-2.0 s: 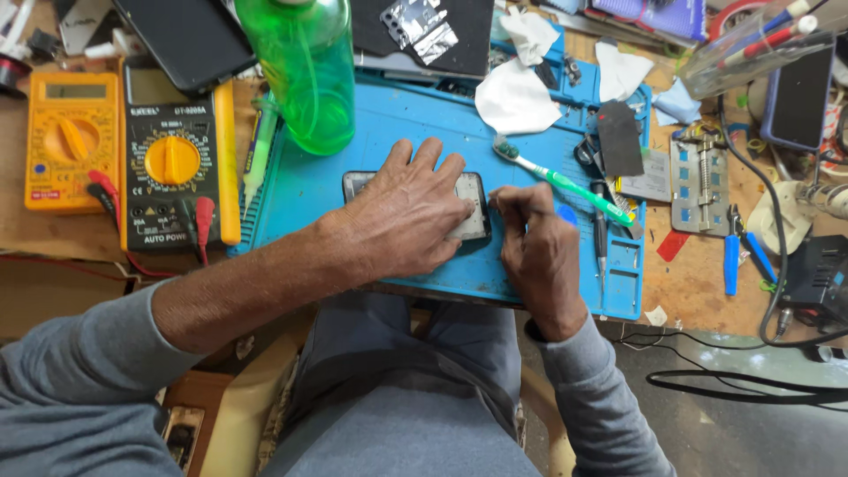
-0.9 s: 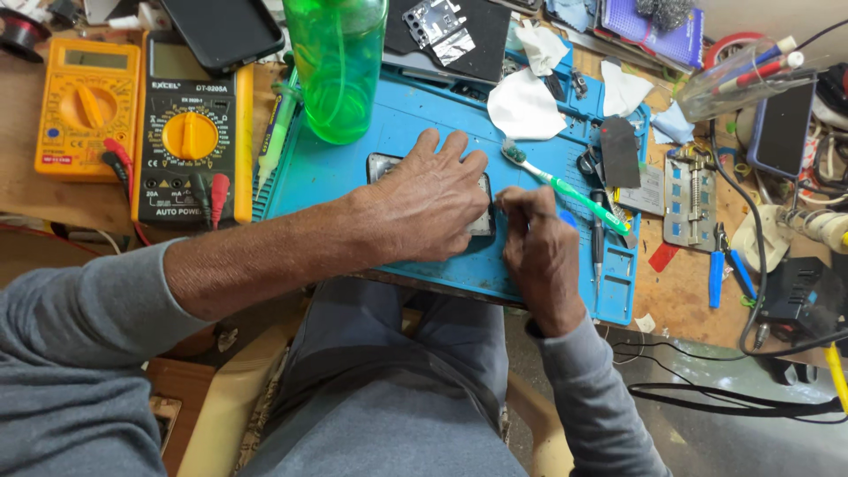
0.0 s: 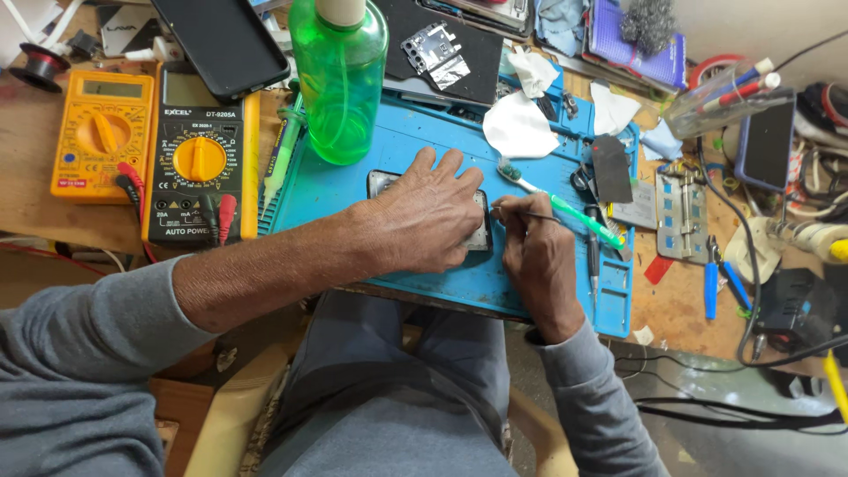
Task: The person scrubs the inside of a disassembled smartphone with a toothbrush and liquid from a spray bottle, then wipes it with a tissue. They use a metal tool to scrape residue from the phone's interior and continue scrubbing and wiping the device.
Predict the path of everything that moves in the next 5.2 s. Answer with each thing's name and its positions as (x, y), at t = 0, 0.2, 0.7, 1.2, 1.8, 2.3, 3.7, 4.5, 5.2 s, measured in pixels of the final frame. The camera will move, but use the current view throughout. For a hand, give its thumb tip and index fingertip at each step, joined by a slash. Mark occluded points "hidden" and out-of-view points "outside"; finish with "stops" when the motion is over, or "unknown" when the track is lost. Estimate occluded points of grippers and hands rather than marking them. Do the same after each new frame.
thin metal scraping tool: (525, 213) (521, 200) (523, 197) (526, 203) (520, 197) (521, 195) (536, 250) stops
right hand: (507, 198)/(514, 198) (505, 195)/(512, 192) (508, 195)/(515, 196) (508, 195)/(514, 194) (504, 195)/(509, 192) (504, 199)/(512, 197) (513, 251)/(518, 249) stops

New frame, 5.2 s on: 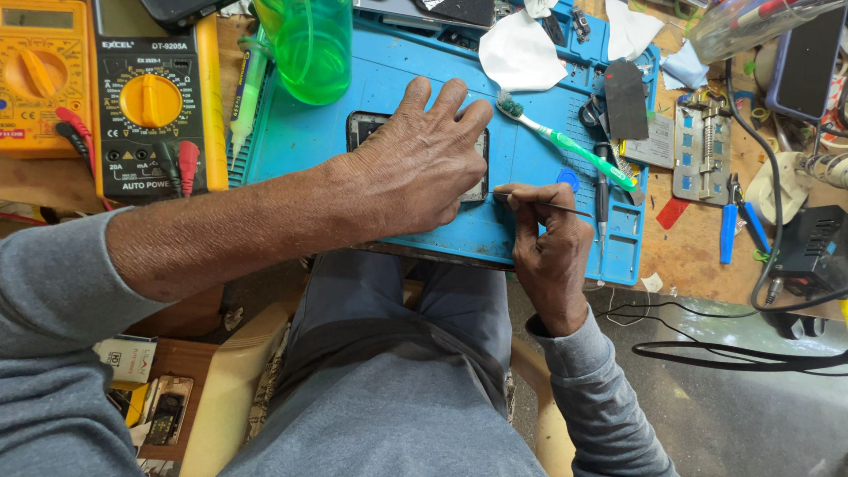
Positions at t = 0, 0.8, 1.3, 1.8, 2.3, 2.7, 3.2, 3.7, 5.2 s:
thin metal scraping tool: (542, 203) (540, 205) (527, 209) (517, 207) (523, 181) (522, 192) (522, 166) (579, 132) (560, 144)
white tissue: (539, 7) (539, 7) (539, 7) (539, 7) (539, 7) (539, 7) (539, 7) (539, 7) (494, 119)
left hand: (440, 196)/(440, 171) (437, 193)/(437, 171) (436, 196)/(434, 167) (440, 206)/(438, 169) (439, 210)/(444, 168) (440, 210)/(440, 169) (439, 204)/(450, 171) (433, 203)/(438, 177) (439, 216)/(450, 162)
right hand: (517, 197)/(524, 196) (515, 196)/(519, 195) (509, 198)/(517, 196) (499, 197)/(499, 192) (499, 187)/(503, 183) (500, 174)/(506, 172) (497, 169)/(503, 163) (549, 137)/(560, 118) (487, 135)/(496, 136)

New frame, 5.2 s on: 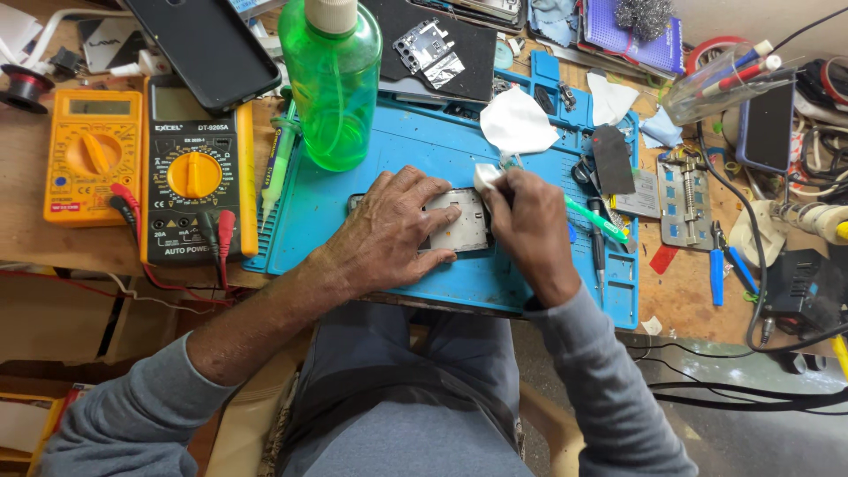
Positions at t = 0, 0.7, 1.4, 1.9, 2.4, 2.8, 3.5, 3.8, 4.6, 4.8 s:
disassembled smartphone frame: (421, 223) (426, 218) (420, 210) (427, 212) (441, 217) (429, 221) stops
green and white toothbrush: (572, 205) (572, 205) (572, 205) (572, 205) (572, 205) (652, 222) (681, 177) (610, 111) (388, 113) (379, 120)
white tissue: (490, 178) (519, 189) (535, 271) (559, 251) (570, 238) (561, 247) stops
left hand: (448, 263)/(455, 215) (443, 264)/(446, 195) (441, 245)/(443, 178) (430, 217)/(423, 190) (426, 253)/(439, 211) (460, 224)/(473, 165) (358, 104)/outside (365, 86)/outside (375, 72)/outside (374, 71)/outside
right hand: (485, 190)/(493, 191) (548, 198)/(550, 191) (572, 276)/(561, 252) (580, 266)/(583, 237) (577, 275)/(572, 253) (594, 213)/(593, 193) (624, 197)/(607, 151) (538, 129)/(544, 59) (365, 119)/(383, 3) (356, 125)/(373, 12)

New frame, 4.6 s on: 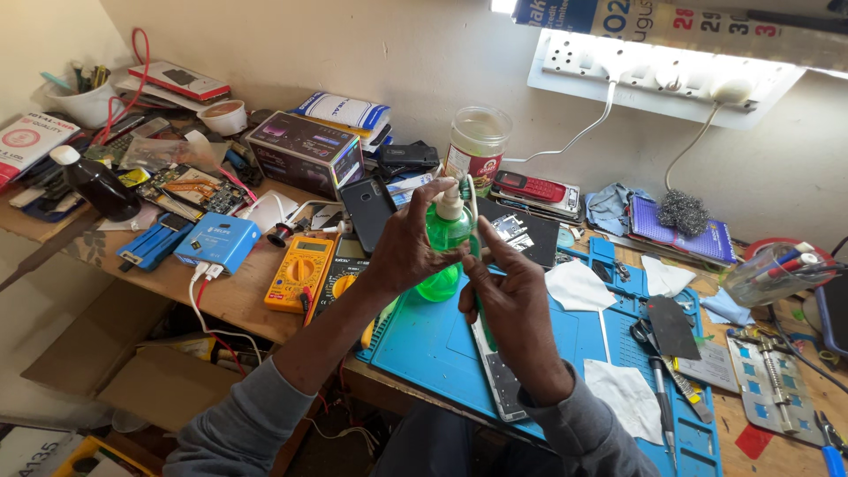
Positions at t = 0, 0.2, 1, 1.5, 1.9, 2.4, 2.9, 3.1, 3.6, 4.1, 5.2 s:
green and white toothbrush: (476, 252) (472, 254) (472, 256) (472, 254) (491, 269) (587, 412) (573, 424) (561, 403) (532, 342) (570, 425) (535, 352)
left hand: (472, 246)/(447, 180) (472, 245)/(449, 184) (474, 257)/(449, 183) (474, 249)/(451, 187) (474, 255)/(442, 182) (484, 433)/(522, 385) (499, 420)/(522, 389) (498, 425)/(522, 394) stops
right hand: (465, 262)/(479, 217) (460, 265)/(474, 221) (459, 261)/(478, 218) (459, 262)/(478, 220) (480, 269)/(492, 231) (590, 447)/(582, 397) (580, 464)/(567, 413) (570, 442)/(556, 395) (541, 359)/(528, 330) (576, 468)/(564, 417) (548, 375)/(533, 344)

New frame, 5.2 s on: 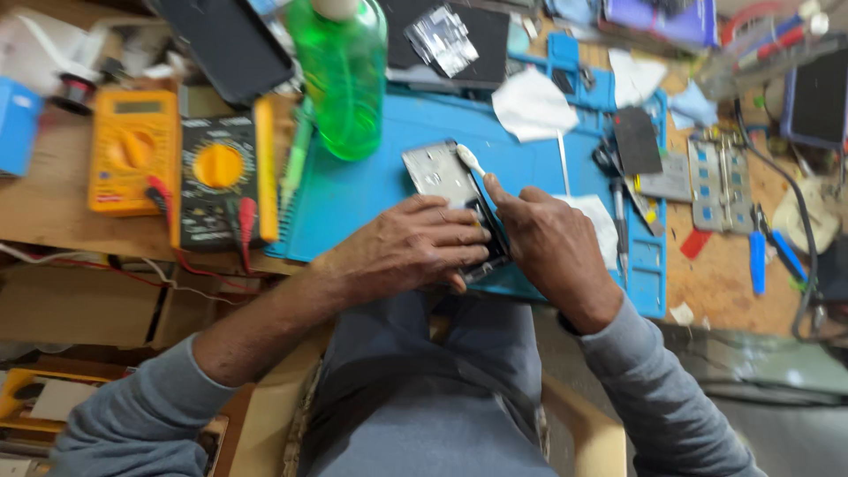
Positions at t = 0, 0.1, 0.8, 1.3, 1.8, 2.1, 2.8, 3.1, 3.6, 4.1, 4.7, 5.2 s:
green and white toothbrush: (494, 195) (521, 242) (538, 287) (487, 186) (542, 292) (486, 188) (506, 219) (504, 214) (511, 230) (546, 294) (501, 217) (508, 227)
right hand: (509, 216)/(491, 181) (533, 270)/(513, 227) (542, 319)/(528, 270) (499, 199)/(481, 165) (548, 331)/(534, 277) (500, 205)/(482, 173) (518, 241)/(500, 204) (517, 234)/(498, 199) (525, 253)/(507, 217) (554, 329)/(538, 278) (511, 239)/(494, 202) (518, 254)/(502, 217)

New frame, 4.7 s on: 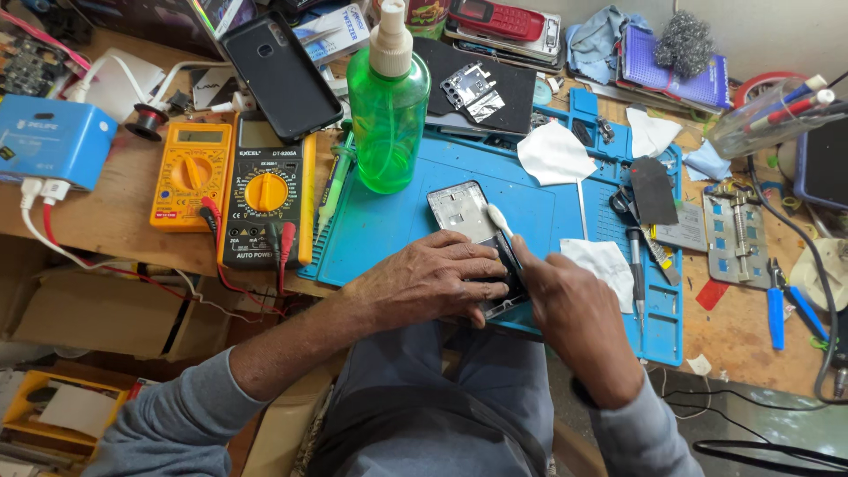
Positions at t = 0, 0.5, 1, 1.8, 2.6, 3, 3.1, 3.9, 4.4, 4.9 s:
green and white toothbrush: (519, 250) (526, 260) (514, 239) (552, 335) (553, 333) (554, 329) (554, 328) (557, 324) (520, 245) (561, 323)
right hand: (528, 272)/(513, 236) (535, 287)/(520, 251) (530, 265)/(512, 231) (561, 368)/(550, 321) (558, 371)/(547, 320) (553, 367)/(544, 320) (554, 365)/(547, 317) (558, 361)/(550, 318) (533, 276)/(513, 238) (566, 356)/(553, 310)

